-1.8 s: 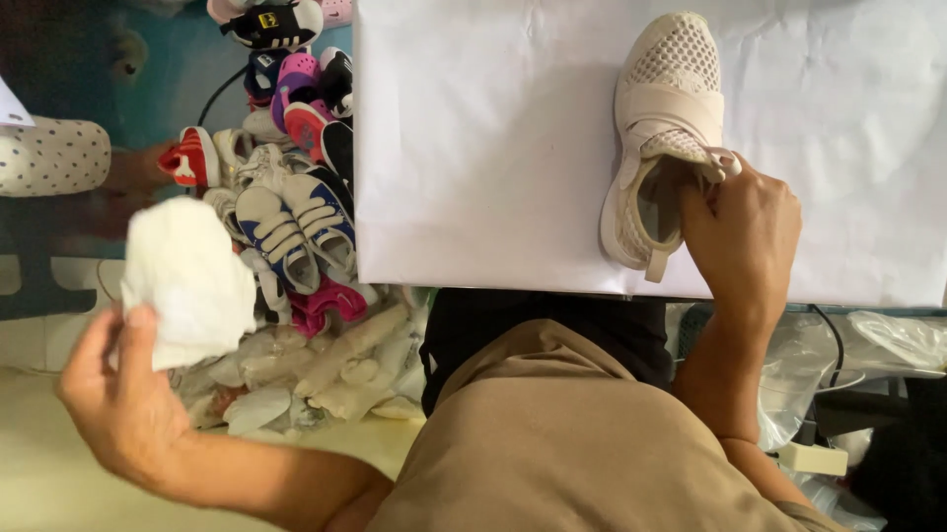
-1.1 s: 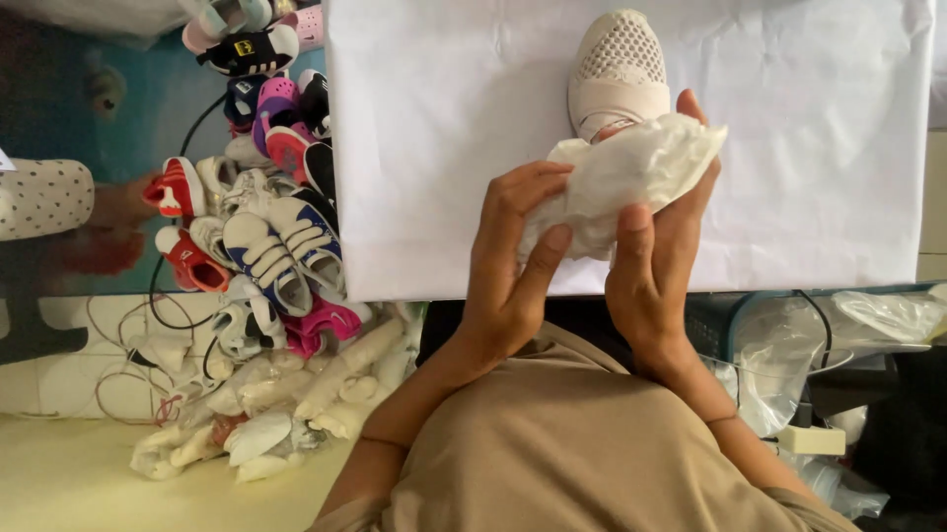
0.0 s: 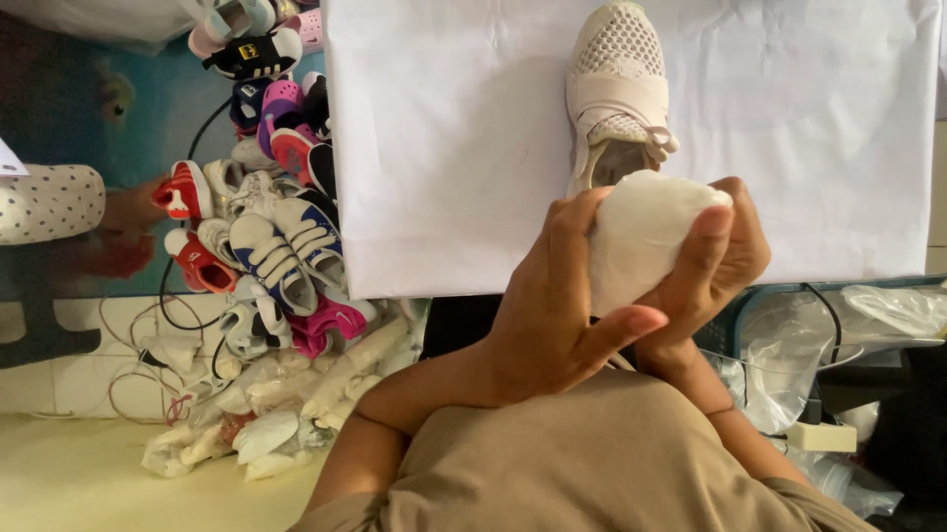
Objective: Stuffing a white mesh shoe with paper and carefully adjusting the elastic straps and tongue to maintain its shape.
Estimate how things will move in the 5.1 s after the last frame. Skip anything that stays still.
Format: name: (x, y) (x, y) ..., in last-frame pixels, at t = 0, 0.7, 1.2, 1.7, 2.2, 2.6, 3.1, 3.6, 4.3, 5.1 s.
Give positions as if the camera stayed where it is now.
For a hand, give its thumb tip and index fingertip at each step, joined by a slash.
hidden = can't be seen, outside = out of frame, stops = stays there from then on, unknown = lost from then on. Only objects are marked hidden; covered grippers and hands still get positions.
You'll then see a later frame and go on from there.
white mesh shoe: (618, 126) (618, 126) (618, 126) (618, 126) (618, 126) (618, 126) (618, 126) (618, 126) (578, 87) (587, 82)
white stuffing paper wad: (648, 239) (505, 237) (627, 299) (606, 268) (653, 236) (527, 165) (490, 183) (553, 214) (508, 148) (551, 151)
left hand: (647, 322)/(604, 194) (549, 304)/(491, 217) (623, 388)/(595, 291) (613, 312)/(576, 241) (649, 292)/(643, 213) (494, 159)/(474, 135) (452, 151)/(466, 147) (584, 233)/(546, 186) (575, 214)/(541, 131) (568, 202)/(573, 156)
right hand: (725, 211)/(697, 260) (611, 272)/(575, 172) (678, 206)/(624, 230) (639, 185)/(598, 239) (707, 180)/(645, 94) (649, 147)/(692, 55) (597, 124)/(652, 42) (580, 211)/(559, 157) (586, 166)/(610, 167) (560, 39)/(546, 2)

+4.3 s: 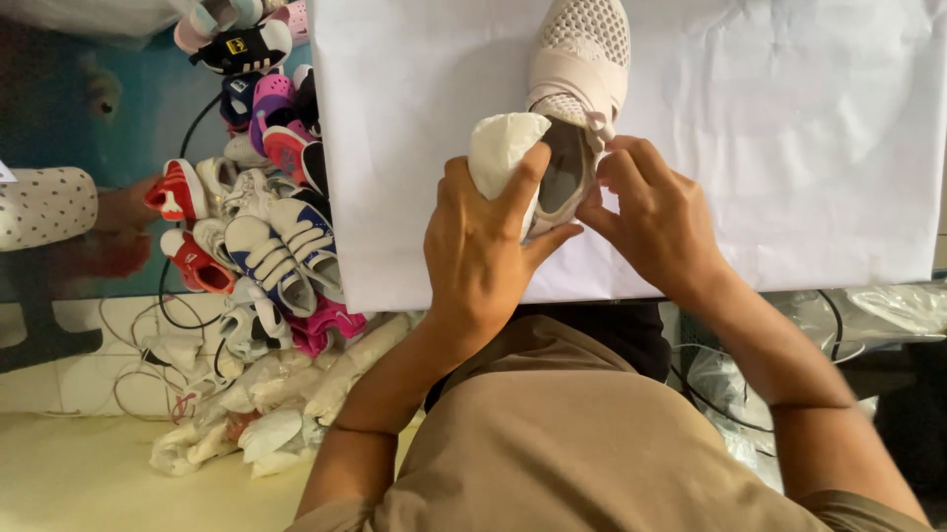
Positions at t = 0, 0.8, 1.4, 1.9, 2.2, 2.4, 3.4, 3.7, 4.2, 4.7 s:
white mesh shoe: (577, 111) (587, 105) (576, 131) (569, 139) (578, 115) (585, 111) (574, 136) (577, 138) (577, 141) (591, 142)
white stuffing paper wad: (506, 166) (551, 167) (492, 178) (495, 178) (511, 189) (501, 188) (498, 143) (486, 142) (478, 60) (574, 38)
left hand: (575, 230)/(540, 151) (569, 217)/(573, 174) (577, 222)/(523, 156) (577, 222)/(528, 151) (568, 218)/(540, 178) (572, 223)/(533, 175) (537, 164)/(526, 135) (567, 175)/(514, 136) (556, 104)/(513, 41) (575, 95)/(591, 38)
right hand: (587, 179)/(611, 182) (559, 52)/(544, 14) (554, 141)/(537, 134) (539, 127)/(543, 123) (591, 5)/(576, 11) outside/(784, 15) (659, 38)/(695, 58) (621, 61)/(634, 38) (581, 183)/(612, 50) (610, 175)/(613, 48)

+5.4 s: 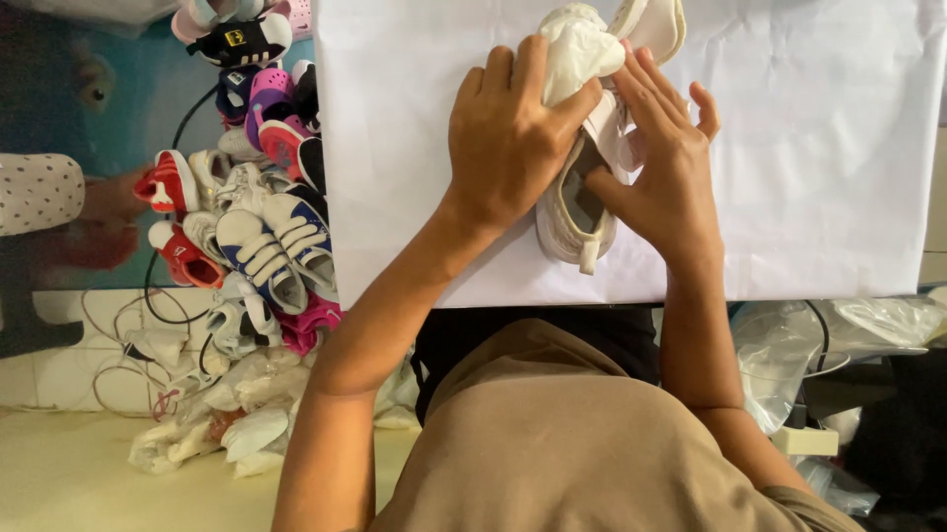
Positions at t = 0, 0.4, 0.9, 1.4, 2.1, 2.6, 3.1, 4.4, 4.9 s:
white mesh shoe: (584, 142) (584, 138) (581, 146) (581, 143) (591, 145) (585, 146) (586, 151) (602, 99) (592, 111)
white stuffing paper wad: (574, 62) (561, 62) (612, 83) (609, 103) (603, 92) (588, 94) (579, 95) (650, 174) (572, 167)
left hand: (572, 70)/(583, 86) (548, 107)/(580, 73) (618, 124)/(622, 89) (629, 118)/(640, 93) (605, 124)/(622, 117) (604, 121)/(602, 125) (599, 125)/(598, 122) (638, 148)/(648, 61) (563, 146)/(534, 129)
right hand: (601, 169)/(608, 70) (600, 174)/(595, 77) (598, 157)/(637, 180) (614, 170)/(619, 153) (604, 161)/(602, 159) (604, 160)/(597, 156) (600, 164)/(582, 117) (604, 171)/(611, 73) (629, 178)/(617, 69)

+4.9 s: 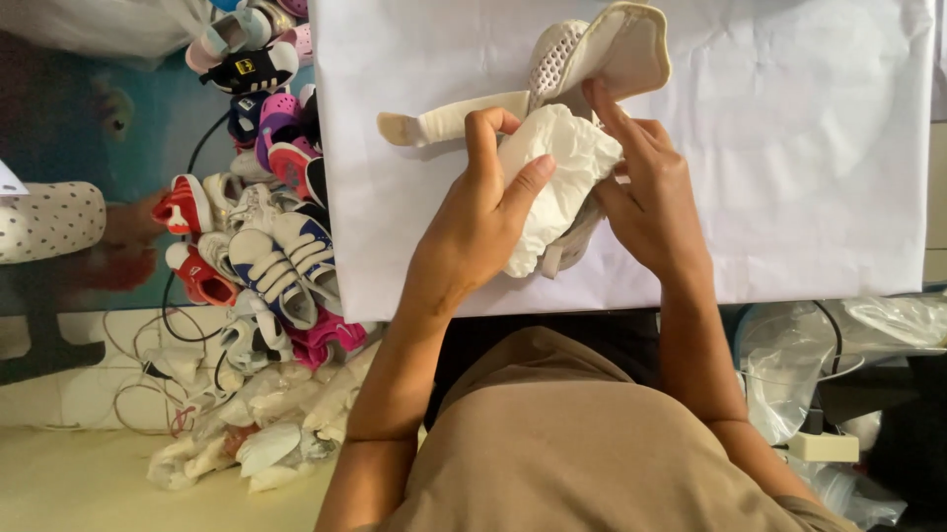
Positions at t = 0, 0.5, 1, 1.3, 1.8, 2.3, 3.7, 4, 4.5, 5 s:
white mesh shoe: (574, 126) (587, 142) (586, 147) (580, 137) (573, 139) stops
white stuffing paper wad: (555, 180) (575, 157) (577, 169) (588, 164) hidden hidden hidden (566, 150) (579, 161) (579, 161)
left hand: (543, 161)/(517, 146) (584, 118)/(559, 129) (584, 143)/(562, 146) (607, 177)/(583, 116) (587, 169)/(588, 146) (592, 206)/(597, 129) (577, 156)/(573, 174) (564, 138)/(536, 88) (588, 147)/(603, 132) (569, 164)/(599, 151)
right hand: (614, 188)/(595, 85) (604, 164)/(596, 102) (609, 178)/(597, 109) (620, 179)/(595, 109) (626, 166)/(595, 130) (619, 158)/(603, 139) (571, 186)/(585, 141) (569, 184)/(582, 142) (553, 173)/(633, 86) (561, 159)/(611, 73)

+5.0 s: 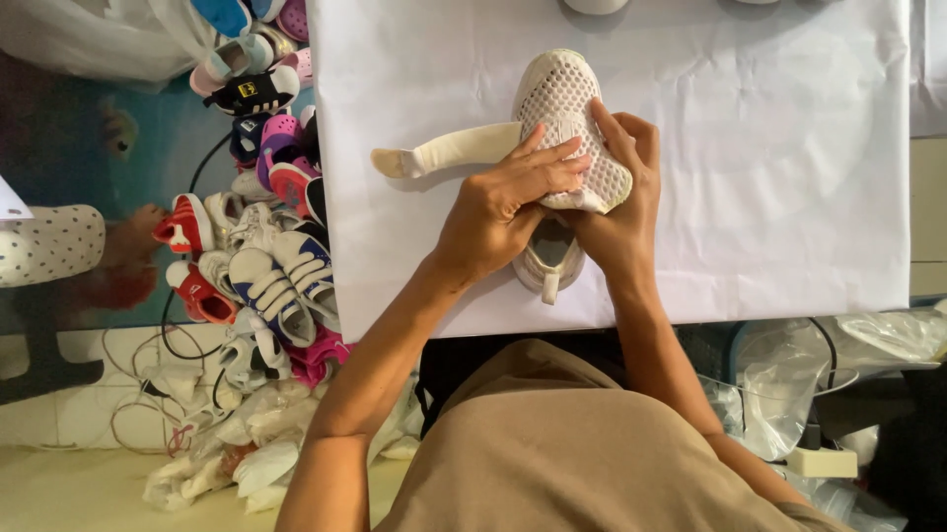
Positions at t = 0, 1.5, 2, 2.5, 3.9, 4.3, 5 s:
left hand: (559, 191)/(586, 179) (537, 181)/(569, 146) (535, 173)/(564, 123) (553, 204)/(522, 178) (533, 228)/(533, 179) (533, 226)/(526, 212) (522, 217)/(517, 211)
right hand: (551, 185)/(596, 105) (591, 214)/(596, 123) (604, 203)/(577, 137) (585, 198)/(601, 129) (601, 181)/(595, 123) (573, 178)/(592, 116) (586, 194)/(634, 171)

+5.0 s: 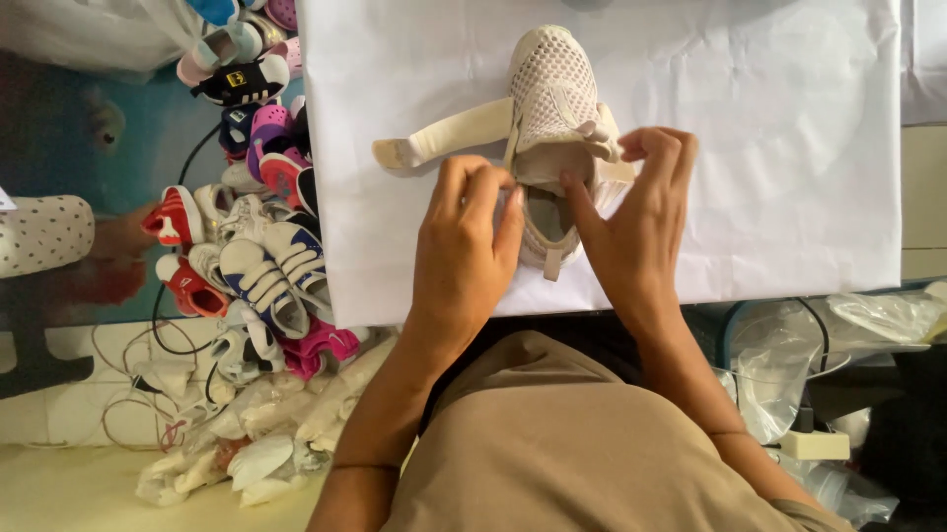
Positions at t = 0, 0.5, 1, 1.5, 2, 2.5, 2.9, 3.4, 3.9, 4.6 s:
white mesh shoe: (555, 149) (552, 134) (546, 124) (547, 129) (544, 134) (545, 131) (547, 125) (546, 122) (546, 128) (544, 135)
white stuffing paper wad: (552, 163) (552, 163) (552, 163) (552, 163) (552, 163) hidden hidden hidden hidden (530, 148)
left hand: (513, 196)/(508, 190) (549, 116)/(560, 106) (559, 97)/(559, 85) (564, 116)/(568, 103) (549, 208)/(551, 194) (559, 132)/(563, 150) (571, 119)/(574, 135) (556, 139)/(563, 148) (582, 143)/(587, 160) (524, 180)/(510, 160)
right hand: (577, 174)/(625, 148) (531, 185)/(537, 130) (509, 174)/(514, 120) (521, 179)/(524, 155) (591, 157)/(600, 147) (594, 150)/(599, 146) (590, 174)/(592, 165) (589, 162)/(596, 153) (603, 158)/(609, 153) (581, 184)/(586, 163)

